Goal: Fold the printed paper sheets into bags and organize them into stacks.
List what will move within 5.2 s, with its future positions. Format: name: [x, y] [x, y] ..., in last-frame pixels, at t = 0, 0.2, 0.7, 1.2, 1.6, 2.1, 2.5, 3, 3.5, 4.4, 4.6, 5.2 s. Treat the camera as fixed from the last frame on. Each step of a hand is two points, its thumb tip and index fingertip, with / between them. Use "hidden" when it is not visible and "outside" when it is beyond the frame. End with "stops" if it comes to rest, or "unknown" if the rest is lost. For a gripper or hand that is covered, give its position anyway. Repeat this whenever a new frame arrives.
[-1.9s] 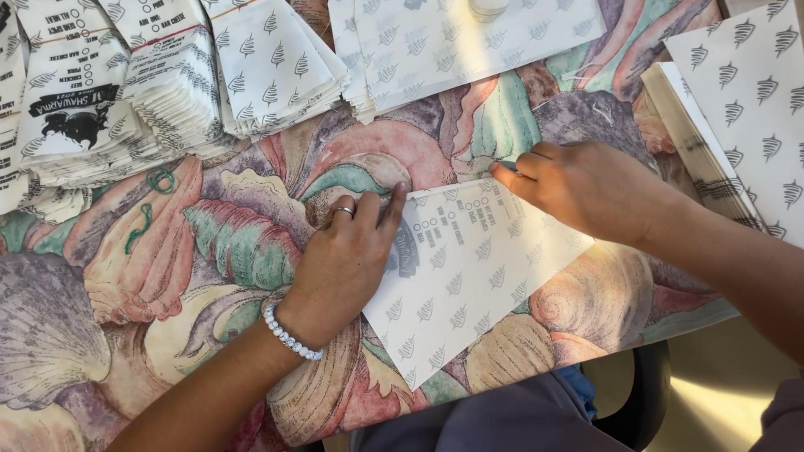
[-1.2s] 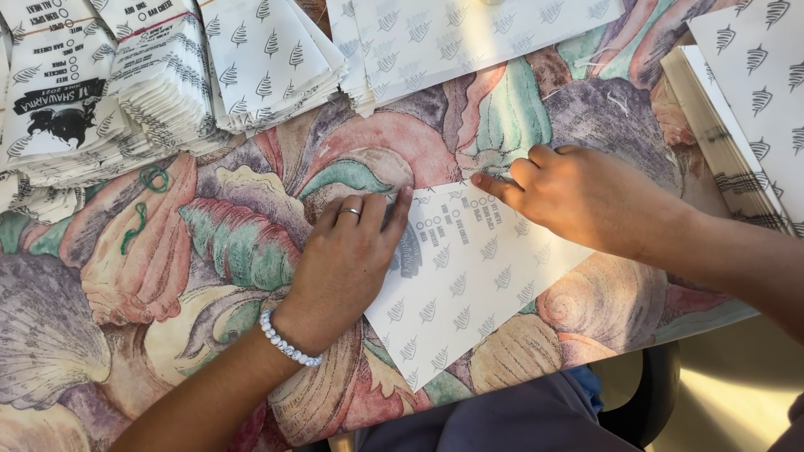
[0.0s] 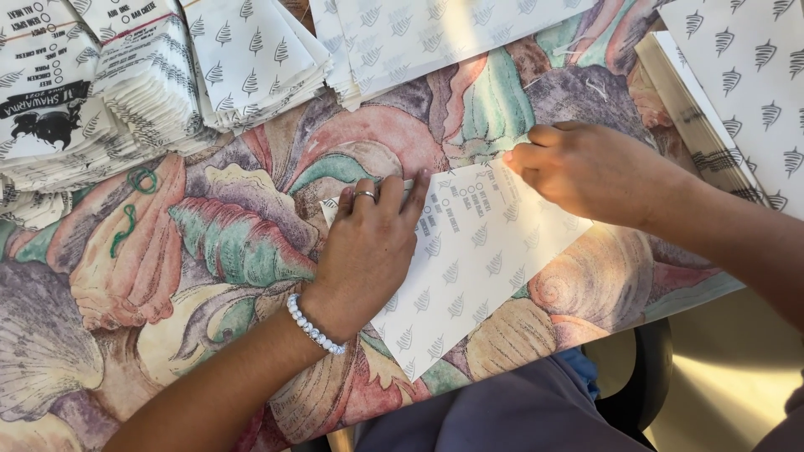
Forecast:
printed white paper sheet: [455, 251] [453, 249] [447, 256] [443, 252] [438, 254] [441, 259] [441, 257] [439, 254] [433, 254] [448, 263] stops
left hand: [397, 217]/[424, 169] [395, 220]/[419, 172] [404, 224]/[414, 180] [408, 228]/[407, 181] [412, 226]/[409, 183] [404, 230]/[405, 189] [401, 236]/[394, 191] [400, 236]/[395, 184] [408, 237]/[398, 181] [411, 235]/[406, 197] [413, 234]/[407, 199] [425, 248]/[403, 207]
right hand: [544, 176]/[565, 187] [544, 162]/[537, 160] [525, 162]/[527, 157] [447, 194]/[444, 187] [535, 184]/[520, 170] [470, 203]/[462, 194] [503, 192]/[500, 184] [501, 180]/[478, 173] [457, 199]/[440, 186] [494, 199]/[477, 205] [566, 179]/[544, 173] [526, 191]/[510, 197]

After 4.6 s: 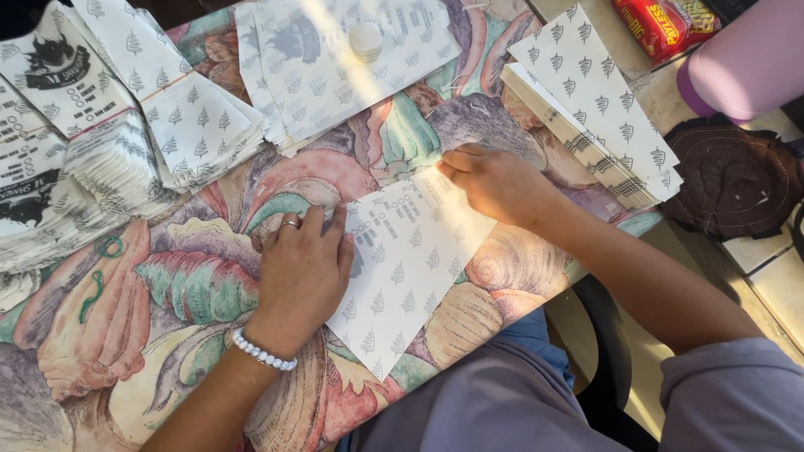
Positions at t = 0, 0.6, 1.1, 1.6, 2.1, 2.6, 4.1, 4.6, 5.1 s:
printed white paper sheet: [389, 261] [388, 264] [392, 264] [400, 260] [408, 117] [408, 116] [411, 208] [436, 225] [429, 230]
left hand: [350, 237]/[342, 213] [359, 243]/[339, 218] [404, 208]/[391, 184] [401, 201]/[389, 183] [346, 147]/[336, 145] [346, 159]/[344, 148] [308, 229]/[314, 225] [341, 290]/[352, 280] [344, 296]/[354, 290]
right hand: [466, 175]/[450, 176] [438, 190]/[430, 201] [463, 175]/[448, 174] [475, 169]/[447, 155] [452, 144]/[505, 45] [436, 145]/[461, 64] [391, 267]/[383, 253] [386, 322]/[384, 289] [402, 278]/[399, 275]

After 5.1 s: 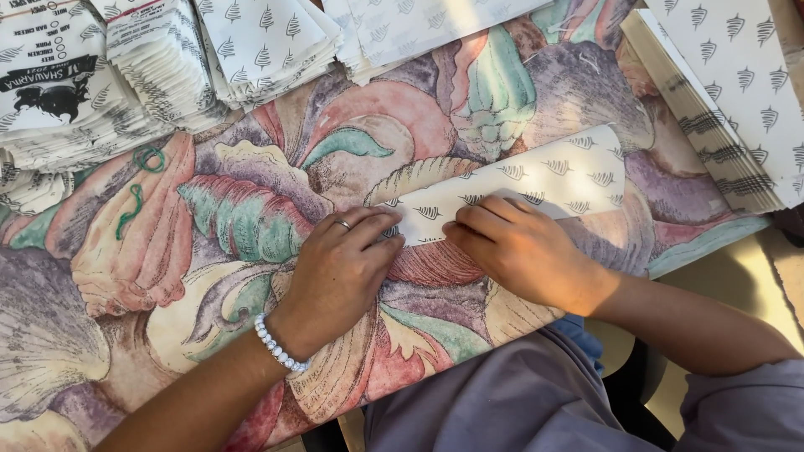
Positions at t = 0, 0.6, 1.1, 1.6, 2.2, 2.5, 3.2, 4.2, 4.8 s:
printed white paper sheet: [502, 188] [500, 185] [504, 183] [505, 184] [491, 189] stops
left hand: [395, 246]/[404, 241] [399, 251]/[401, 240] [390, 257]/[411, 236] [396, 254]/[415, 231] [396, 257]/[414, 240] [398, 260]/[416, 242] [398, 259]/[419, 244] [381, 249]/[400, 228] [370, 252]/[398, 230]
right hand: [461, 237]/[457, 233] [452, 239]/[456, 237] [452, 236]/[439, 234] [451, 242]/[437, 237] [545, 227]/[531, 216] [553, 220]/[539, 216] [555, 221]/[548, 216] [533, 219]/[540, 222] [525, 226]/[513, 224]

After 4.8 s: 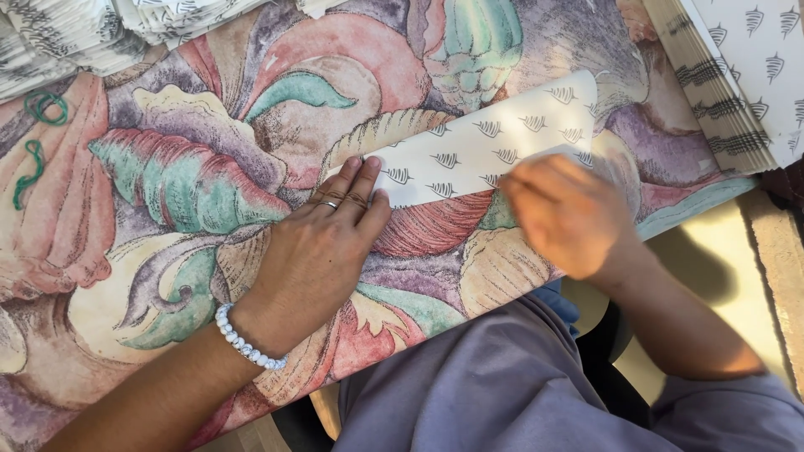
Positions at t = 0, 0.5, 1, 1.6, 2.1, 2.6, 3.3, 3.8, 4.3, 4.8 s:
printed white paper sheet: [477, 148] [473, 151] [471, 150] [474, 153] [474, 155] [465, 164] [457, 147] [459, 150] [454, 151] [435, 150]
left hand: [347, 224]/[378, 199] [348, 223]/[375, 210] [358, 228]/[380, 209] [361, 231]/[383, 210] [361, 233]/[383, 207] [355, 237]/[379, 216] [356, 229]/[431, 194] [378, 219]/[408, 209] [379, 216]/[399, 195] [379, 210]/[400, 189]
right hand: [519, 194]/[505, 192] [516, 195]/[502, 179] [518, 186]/[507, 184] [541, 182]/[520, 181] [552, 178]/[531, 178] [432, 181]/[408, 140] [538, 176]/[519, 161] [553, 182]/[541, 175] [549, 183]/[523, 166] [426, 179]/[431, 130]

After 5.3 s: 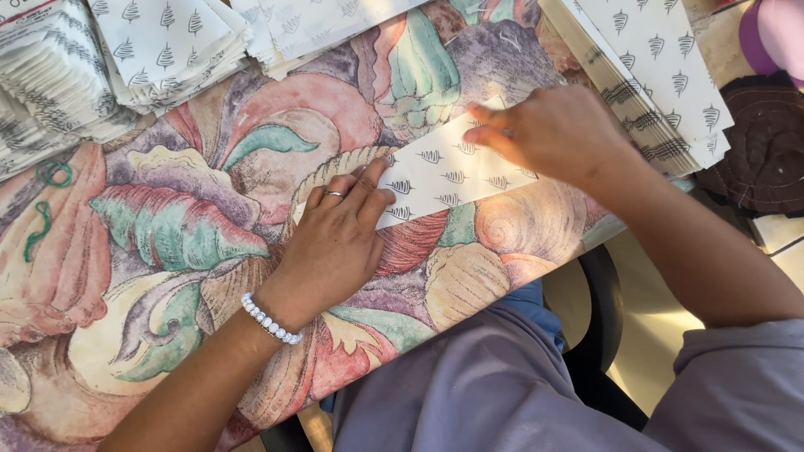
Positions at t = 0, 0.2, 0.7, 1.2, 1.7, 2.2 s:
printed white paper sheet: [427, 169] [429, 173] [422, 173] [419, 175] [418, 179] [407, 187]
left hand: [381, 234]/[388, 203] [380, 231]/[427, 188] [381, 246]/[426, 211] [382, 243]/[420, 211] [372, 243]/[405, 198] [357, 205]/[351, 195]
right hand: [470, 148]/[486, 118] [500, 126]/[505, 106] [515, 193]/[494, 199] [514, 208]/[482, 208] [488, 155]/[453, 129] [487, 146]/[467, 122]

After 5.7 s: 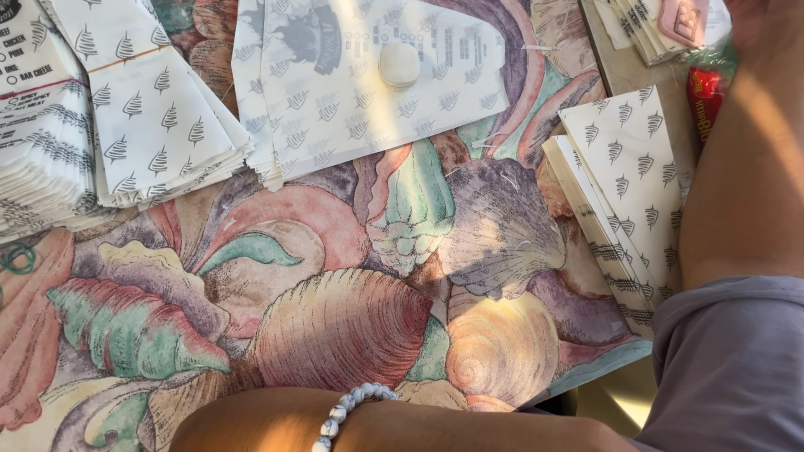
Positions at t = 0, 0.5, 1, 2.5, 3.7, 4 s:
printed white paper sheet: [374, 75] [374, 75] [386, 59] [406, 44] [388, 46] [381, 45]

